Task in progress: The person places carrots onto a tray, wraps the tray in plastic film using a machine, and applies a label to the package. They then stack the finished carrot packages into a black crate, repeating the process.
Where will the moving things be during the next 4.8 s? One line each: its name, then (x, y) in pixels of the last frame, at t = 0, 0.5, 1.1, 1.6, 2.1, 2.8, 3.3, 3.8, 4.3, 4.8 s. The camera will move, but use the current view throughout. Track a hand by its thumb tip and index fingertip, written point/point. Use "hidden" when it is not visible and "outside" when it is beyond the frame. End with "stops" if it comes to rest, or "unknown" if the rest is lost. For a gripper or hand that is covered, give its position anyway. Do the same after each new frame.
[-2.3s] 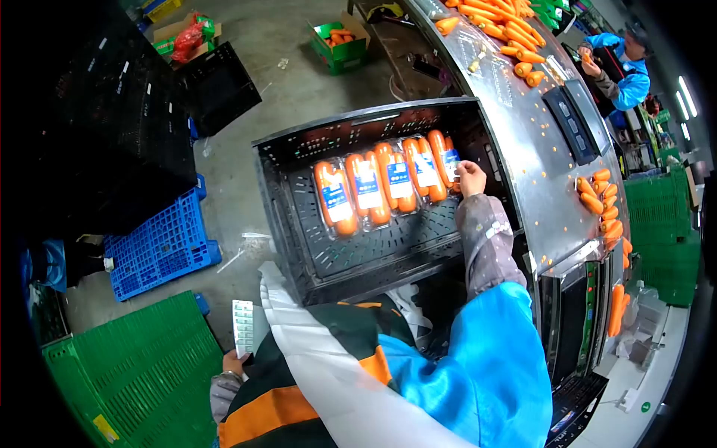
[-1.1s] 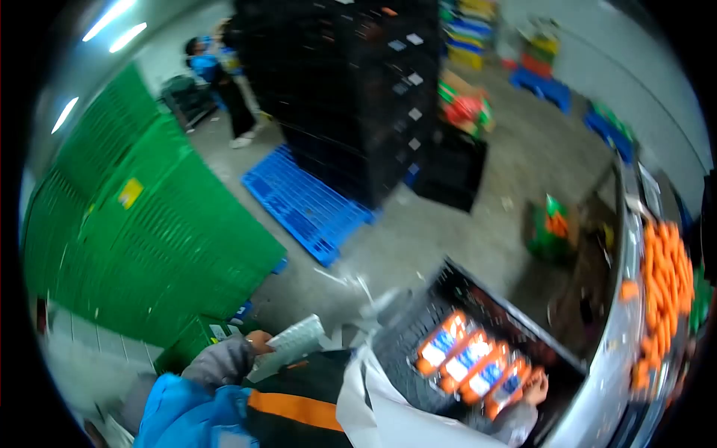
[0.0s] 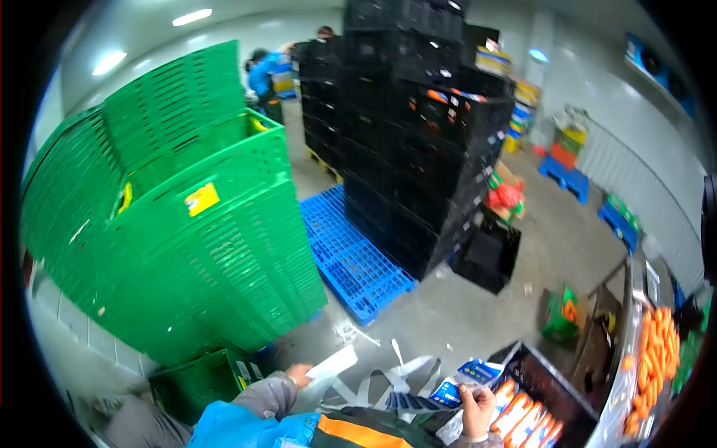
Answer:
white backing sheet with green stickers: (333, 365) (422, 352) outside outside outside hidden hidden outside stops
strip of blue labels: (465, 382) (435, 440) outside outside outside outside outside outside outside hidden
left hand: (313, 380)/(314, 372) (394, 359)/(407, 360) unknown
right hand: (461, 390)/(463, 393) (429, 447)/(428, 443) outside outside outside unknown

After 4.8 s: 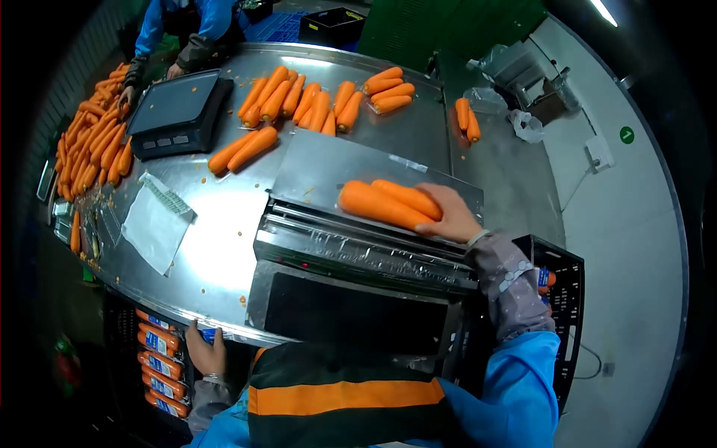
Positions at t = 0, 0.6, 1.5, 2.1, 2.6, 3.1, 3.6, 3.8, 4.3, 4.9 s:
clear tray of two carrots: (390, 204) (405, 207) (395, 207) (396, 231) (363, 324) (358, 331) (352, 377) (349, 380) (496, 337) (547, 281)
left hand: (216, 331)/(194, 320) (354, 196)/(360, 167) (350, 165)/(349, 162) (364, 186)/(337, 201) (325, 292)/(303, 300) (299, 293)/(291, 301) (324, 369)/(343, 348) (347, 384)/(373, 349) (505, 310)/(522, 345) (256, 173)/(248, 166)
right hand: (420, 228)/(421, 188) (458, 238)/(462, 205) (460, 189)/(457, 188) (454, 213)/(452, 232) (422, 314)/(424, 326) (432, 325)/(424, 337) (377, 365)/(386, 368) (365, 368)/(355, 347) (526, 385)/(527, 320) (557, 286)/(559, 288)

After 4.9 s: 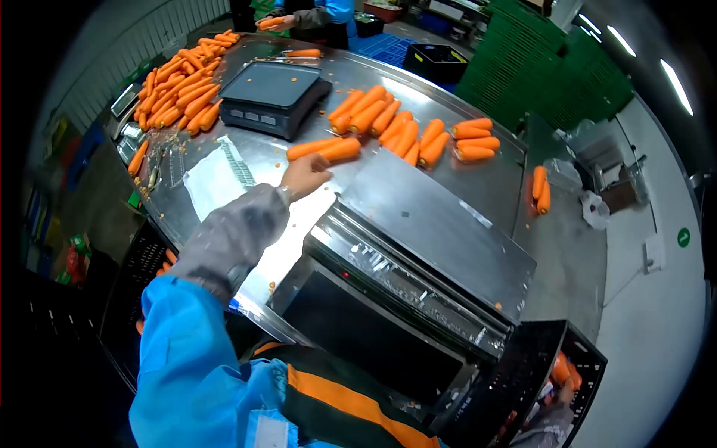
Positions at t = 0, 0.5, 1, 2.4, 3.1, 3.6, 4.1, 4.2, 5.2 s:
clear tray of two carrots: (325, 151) (335, 147) (392, 135) (465, 254) (460, 257) (388, 345) (381, 356) (382, 356) (348, 395)
left hand: (329, 174)/(324, 165) (326, 165)/(331, 135) (363, 155)/(385, 115) (367, 218)/(372, 230) (437, 206)/(409, 218) (362, 295)/(344, 297) (334, 292)/(322, 301) (332, 291)/(321, 301) (361, 381)/(377, 382)
right hand: (572, 379)/(574, 383) (558, 438)/(560, 437) (575, 349)/(582, 340) (529, 337)/(526, 335) (503, 261)/(499, 282) (435, 351)/(434, 367) (446, 379)/(436, 382) (446, 380)/(436, 383) (346, 411)/(360, 373)

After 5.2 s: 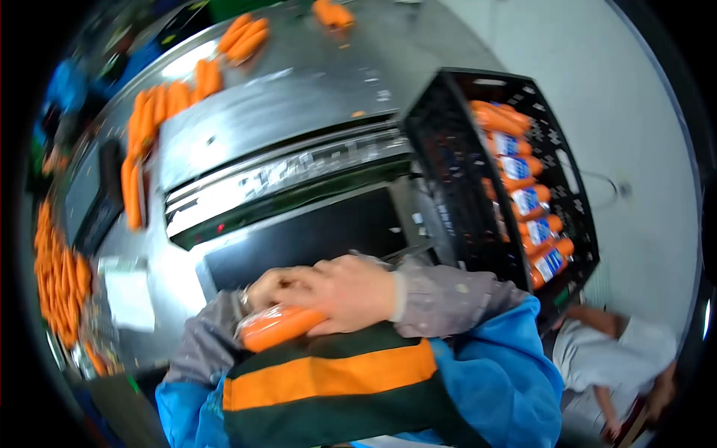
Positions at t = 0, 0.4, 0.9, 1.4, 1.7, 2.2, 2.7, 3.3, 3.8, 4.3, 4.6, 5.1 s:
clear tray of two carrots: (294, 321) (552, 150) (521, 160) stops
clear tray of two carrots: (133, 193) (133, 193) (133, 193) (130, 183) (116, 183) (289, 104) (270, 114) (270, 114) (265, 115) (297, 229) (295, 243) (302, 261)
left hand: (306, 295)/(323, 282) (309, 195)/(371, 209) (136, 203)/(120, 207) (145, 203)/(122, 195) (130, 210)/(113, 191) (274, 131)/(283, 89) (193, 169)/(200, 155) (137, 105)/(154, 97) (228, 110)/(223, 134) (252, 224)/(242, 242) (227, 251)/(224, 261) (212, 261)/(213, 271)
right hand: (317, 334)/(278, 293) (568, 138)/(535, 122) (517, 165)/(517, 168) (569, 193)/(577, 205) (560, 149)/(564, 156) (301, 87)/(297, 60) (379, 116)/(369, 107) (394, 22)/(385, 24) (321, 76)/(324, 93) (355, 189)/(365, 210) (372, 205)/(373, 212) (389, 216)/(395, 230)

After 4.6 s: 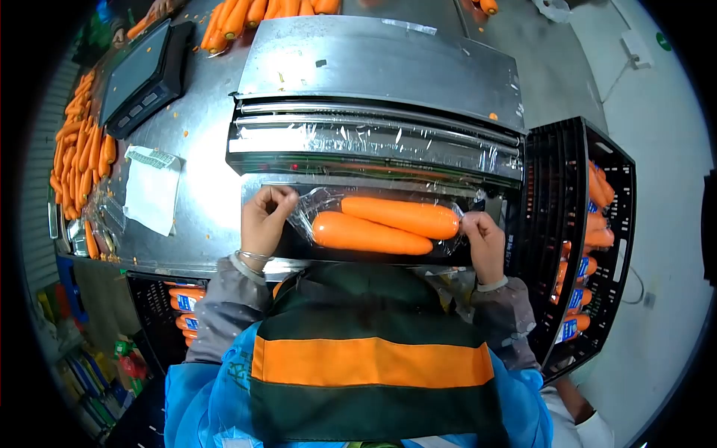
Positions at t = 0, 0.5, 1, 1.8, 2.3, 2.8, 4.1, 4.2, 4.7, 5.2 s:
clear tray of two carrots: (384, 225) (381, 245) (381, 329) (618, 285) hidden hidden (604, 273) stops
clear tray of two carrots: hidden (197, 94) (197, 94) (197, 94) (178, 91) (191, 95) (417, 73) (417, 73) (415, 71) (418, 100)
left hand: (295, 197)/(287, 206) (272, 201)/(268, 212) (346, 321)/(385, 277) (411, 209)/(434, 226) (198, 103)/(165, 109) (202, 99)/(179, 99) (285, 122)/(319, 115) (295, 126)/(322, 121) (356, 41)/(355, 37) (344, 64)/(318, 101)
right hand: (470, 217)/(464, 222) (476, 232)/(473, 247) (400, 310)/(409, 310) (625, 278)/(616, 267) (584, 253)/(585, 255) (607, 286)/(610, 288) (507, 161)/(492, 148) (501, 158)/(496, 149) (485, 70)/(481, 65) (495, 88)/(488, 116)

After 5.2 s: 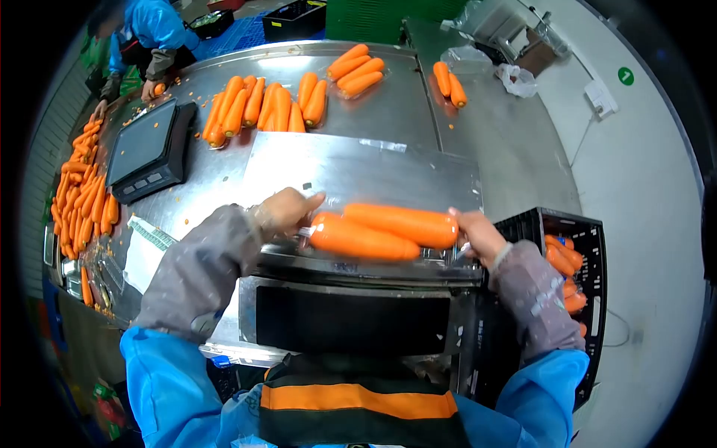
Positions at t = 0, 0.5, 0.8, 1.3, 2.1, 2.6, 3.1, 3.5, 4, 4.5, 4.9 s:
clear tray of two carrots: (383, 231) (367, 317) (369, 319) (349, 327) (500, 375) hidden hidden hidden hidden hidden hidden
clear tray of two carrots: (230, 110) (230, 110) (230, 110) (230, 110) (230, 110) (230, 110) (228, 105) (232, 105) (230, 146) (225, 216) (229, 206)
left hand: (324, 196)/(304, 226) (297, 296)/(285, 304) (281, 280)/(283, 298) (292, 295)/(288, 293) (439, 388)/(449, 380) (256, 225)/(270, 225) (244, 113)/(210, 99) (223, 119)/(216, 107) (210, 172)/(206, 145) (214, 257)/(201, 222) (237, 237)/(209, 199)
right hand: (452, 206)/(446, 231) (428, 303)/(437, 319) (436, 308)/(434, 312) (410, 311)/(412, 314) (490, 409)/(529, 360) (455, 262)/(475, 220) (260, 113)/(257, 90) (388, 136)/(393, 111) (566, 273)/(580, 258) (509, 225)/(514, 203) (381, 198)/(374, 181)

